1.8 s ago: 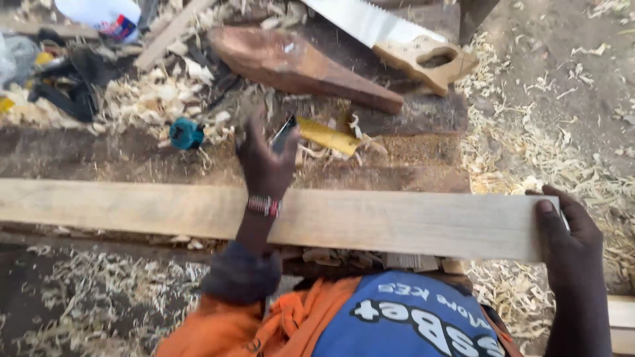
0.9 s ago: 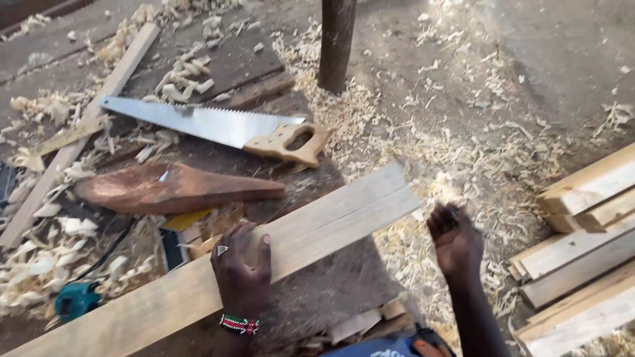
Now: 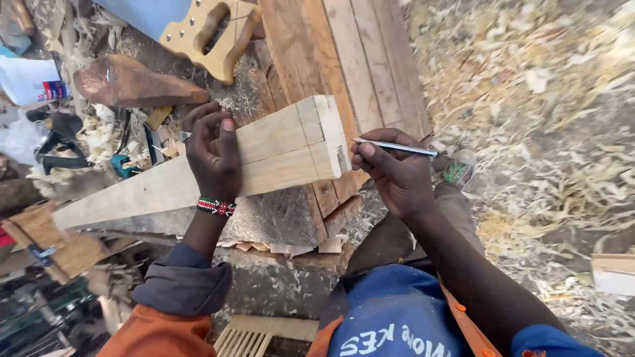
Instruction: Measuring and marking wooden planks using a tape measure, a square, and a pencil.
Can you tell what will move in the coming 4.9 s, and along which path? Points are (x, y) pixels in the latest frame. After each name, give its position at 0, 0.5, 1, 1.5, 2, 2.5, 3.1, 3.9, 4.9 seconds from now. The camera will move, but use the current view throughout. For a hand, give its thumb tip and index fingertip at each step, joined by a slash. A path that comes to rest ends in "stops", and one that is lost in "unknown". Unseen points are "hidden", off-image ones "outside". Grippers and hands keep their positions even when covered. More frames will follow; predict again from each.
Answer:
long grooved wooden plank: (179, 180) (187, 157) (190, 148) (186, 146) (181, 152) (160, 161) (158, 143) (164, 114) (186, 143)
pencil: (397, 147) (381, 146) (380, 140) (378, 144) (378, 137) (374, 101) (354, 69) (405, 68) (373, 142)
left hand: (226, 123)/(228, 119) (227, 116)/(231, 115) (228, 113)/(233, 112) (227, 113)/(232, 113) (225, 116)/(230, 116) (223, 119)/(226, 117) (221, 119)/(224, 117) (218, 110)/(226, 113) (226, 115)/(235, 122)
right hand: (369, 149)/(367, 137) (357, 149)/(354, 146) (358, 145)/(353, 140) (359, 147)/(354, 141) (360, 142)/(354, 140) (356, 102)/(347, 106) (340, 93)/(338, 99) (392, 81)/(379, 90) (357, 148)/(353, 148)

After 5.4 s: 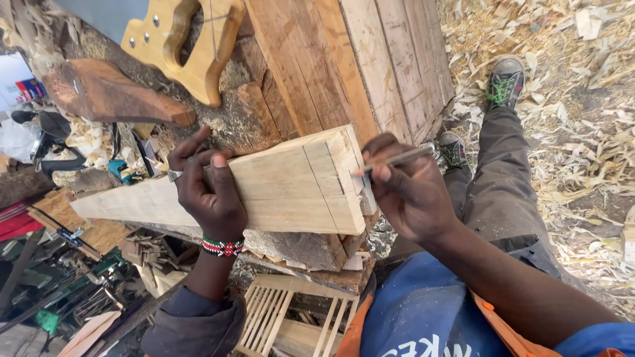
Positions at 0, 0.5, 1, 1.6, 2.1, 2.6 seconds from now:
long grooved wooden plank: (173, 200) (166, 203) (150, 190) (137, 169) (147, 192) (140, 227)
pencil: (395, 161) (392, 149) (387, 116) (335, 106) (409, 106) (362, 123)
left hand: (216, 157)/(229, 158) (212, 159)/(228, 160) (209, 156)/(223, 160) (204, 152)/(219, 158) (213, 161)/(219, 161) (202, 163)/(207, 166)
right hand: (379, 171)/(373, 167) (373, 159)/(368, 159) (375, 128)/(364, 131) (327, 125)/(323, 133) (411, 131)/(401, 142) (358, 97)/(334, 107)

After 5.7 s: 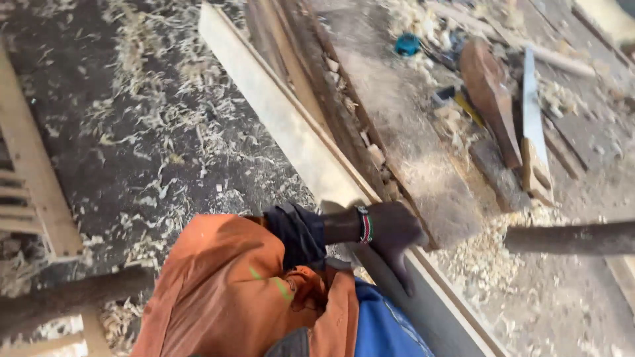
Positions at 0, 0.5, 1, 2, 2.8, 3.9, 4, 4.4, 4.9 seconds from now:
long grooved wooden plank: (362, 203) (408, 187) (424, 200) (426, 163) (441, 170) (467, 201) stops
yellow try square with black handle: (458, 99) (458, 99) (458, 99) (458, 99) (458, 99) (598, 174) (622, 246) outside outside
left hand: (409, 296)/(400, 242) (454, 299)/(429, 258) (437, 311)/(476, 284) (428, 239)/(460, 212) (480, 182)/(461, 163) (572, 172)/(557, 155) (598, 239)/(595, 220) outside outside

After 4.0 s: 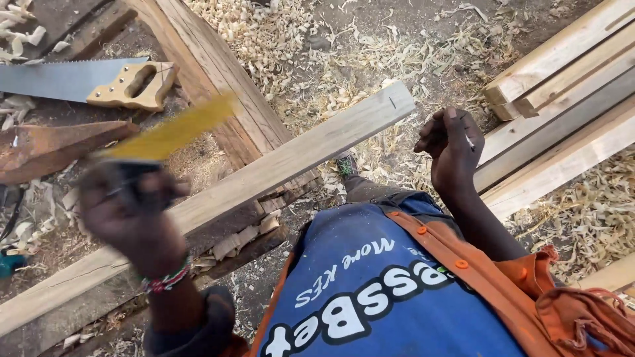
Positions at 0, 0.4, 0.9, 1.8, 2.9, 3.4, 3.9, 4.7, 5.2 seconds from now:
long grooved wooden plank: (193, 213) (193, 213) (193, 213) (193, 213) (193, 213) (193, 213) (193, 213) (178, 208) (177, 218)
pencil: (468, 141) (442, 176) (478, 146) (452, 128) (421, 111) (444, 133) (442, 135) hidden hidden
yellow try square with black handle: (154, 144) (369, 110) (374, 105) (376, 102) (374, 105) (375, 105) (376, 107) (199, 132) (268, 155)
left hand: (155, 172)/(129, 173) (359, 100)/(332, 88) (361, 92)/(337, 81) (367, 99)/(344, 72) (366, 100)/(342, 72) (367, 101)/(343, 73) (368, 104)/(344, 76) (206, 159)/(200, 168) (269, 182)/(263, 184)
right hand: (450, 111)/(433, 119) (403, 163)/(404, 153) (472, 127)/(445, 119) (441, 119)/(433, 106) (404, 103)/(400, 110) (420, 121)/(416, 127) (421, 124)/(417, 132) (395, 76)/(378, 69) (356, 67)/(344, 67)

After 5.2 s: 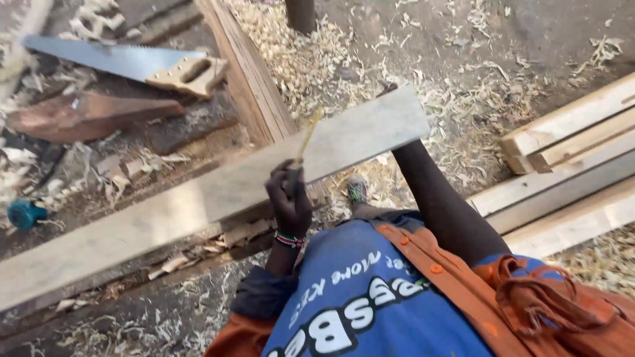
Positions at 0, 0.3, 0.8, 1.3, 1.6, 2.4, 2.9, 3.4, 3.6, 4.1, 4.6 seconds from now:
long grooved wooden plank: (198, 203) (203, 200) (213, 197) (213, 197) (213, 197) (213, 197) (213, 197) (213, 197) (213, 197) (211, 195) (184, 213)
pencil: hidden hidden (449, 167) (448, 169) (470, 133) (420, 96) (441, 126) (419, 86) (439, 123) (437, 80) (396, 81)
yellow try square with black handle: (306, 147) (373, 135) (406, 129) (403, 127) (403, 129) (399, 130) (399, 131) (400, 130) (398, 130) (293, 140) (180, 165)
left hand: (300, 173)/(295, 174) (364, 162)/(374, 152) (403, 180)/(401, 125) (389, 174)/(401, 127) (390, 174)/(399, 127) (388, 184)/(399, 128) (383, 176)/(394, 130) (387, 182)/(397, 127) (387, 180)/(398, 128) (291, 179)/(297, 163) (193, 198)/(197, 191)
right hand: (391, 91)/(380, 90) (407, 132)/(399, 132) (428, 152)/(428, 152) (430, 151)/(426, 155) (491, 132)/(466, 121) (410, 93)/(406, 96) (430, 132)/(430, 145) (407, 80)/(404, 88) (426, 123)/(427, 136) (430, 74)/(422, 74) (394, 82)/(401, 104)

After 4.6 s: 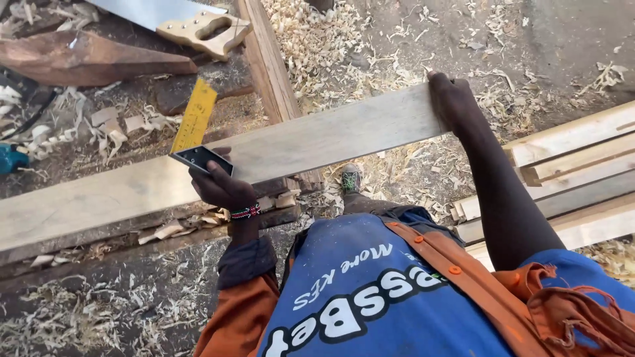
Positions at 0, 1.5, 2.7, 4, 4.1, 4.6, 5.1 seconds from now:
long grooved wooden plank: (189, 180) (218, 160) (218, 160) (218, 160) (218, 160) (199, 158) (191, 180)
pencil: (431, 72) (460, 153) (479, 127) (484, 139) (511, 143) (452, 101) (415, 75)
yellow try square with black handle: (195, 129) (428, 105) (423, 103) (420, 105) (420, 104) (335, 85) (322, 140)
left hand: (206, 166)/(209, 160) (412, 151)/(435, 146) (405, 153)/(418, 119) (400, 153)/(419, 114) (400, 154)/(420, 115) (317, 109)/(327, 105) (314, 171)/(313, 161)
right hand: (429, 73)/(431, 97) (444, 138)/(443, 134) (509, 134)/(475, 114) (460, 130)/(456, 140) (485, 128)/(477, 130) (436, 99)/(420, 91) (434, 80)/(424, 81)

